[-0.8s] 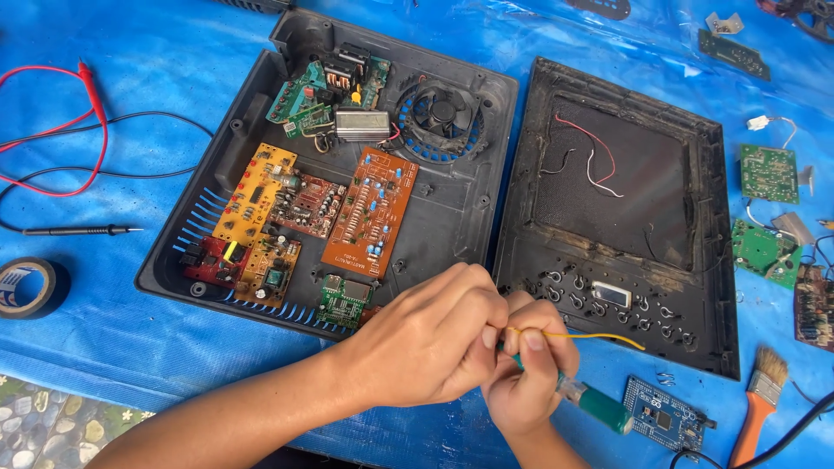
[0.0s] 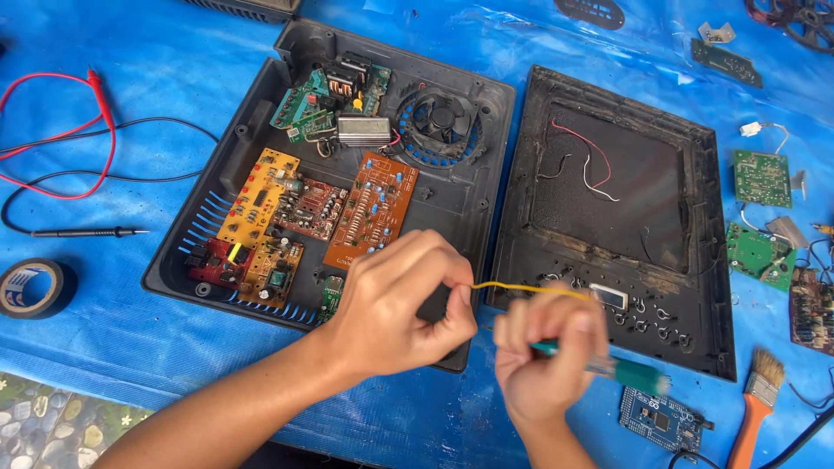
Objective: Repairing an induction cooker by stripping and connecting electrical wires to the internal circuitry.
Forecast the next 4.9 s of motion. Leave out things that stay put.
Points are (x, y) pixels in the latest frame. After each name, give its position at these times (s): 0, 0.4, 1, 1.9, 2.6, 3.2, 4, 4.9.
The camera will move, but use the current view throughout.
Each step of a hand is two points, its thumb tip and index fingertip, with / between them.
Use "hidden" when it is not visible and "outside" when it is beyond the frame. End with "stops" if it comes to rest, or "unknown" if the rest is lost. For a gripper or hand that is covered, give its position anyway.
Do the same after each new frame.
yellow wire: (528, 288) (479, 293) (473, 312) (492, 390) (524, 360) (507, 360) (486, 356) (479, 335)
green-handled tester screwdriver: (605, 366) (509, 387) (513, 372) (557, 447) (595, 415) (571, 423) (548, 408) (533, 409)
left hand: (464, 280)/(456, 290) (468, 294)/(465, 299) (478, 301)/(456, 310) (445, 280)/(450, 295) (449, 382)/(408, 349) (491, 388)/(535, 341) (470, 361)/(477, 352) (462, 338)/(469, 327)
right hand: (579, 314)/(546, 337) (483, 302)/(486, 285) (482, 316)/(473, 321) (499, 388)/(488, 405) (541, 358)/(521, 379) (517, 369)/(505, 379) (495, 355)/(486, 369) (486, 339)/(489, 332)

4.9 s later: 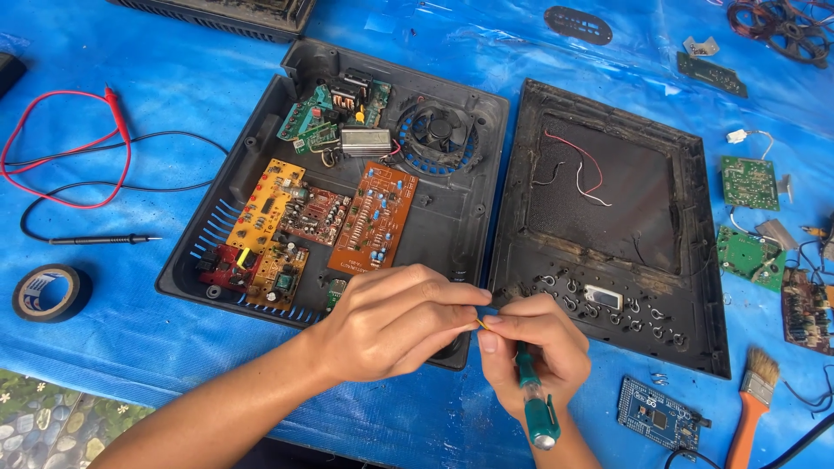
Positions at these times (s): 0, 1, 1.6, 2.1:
yellow wire: (481, 324) (491, 316) (486, 308) (484, 306)
green-handled tester screwdriver: (533, 395) (535, 389) (524, 378) (523, 370)
left hand: (465, 324)/(471, 315) (475, 320)/(479, 309) (473, 314)/(476, 302) (470, 307)/(473, 298)
right hand: (487, 330)/(490, 324) (501, 320)/(496, 314) (491, 310)/(489, 308) (490, 308)/(486, 307)

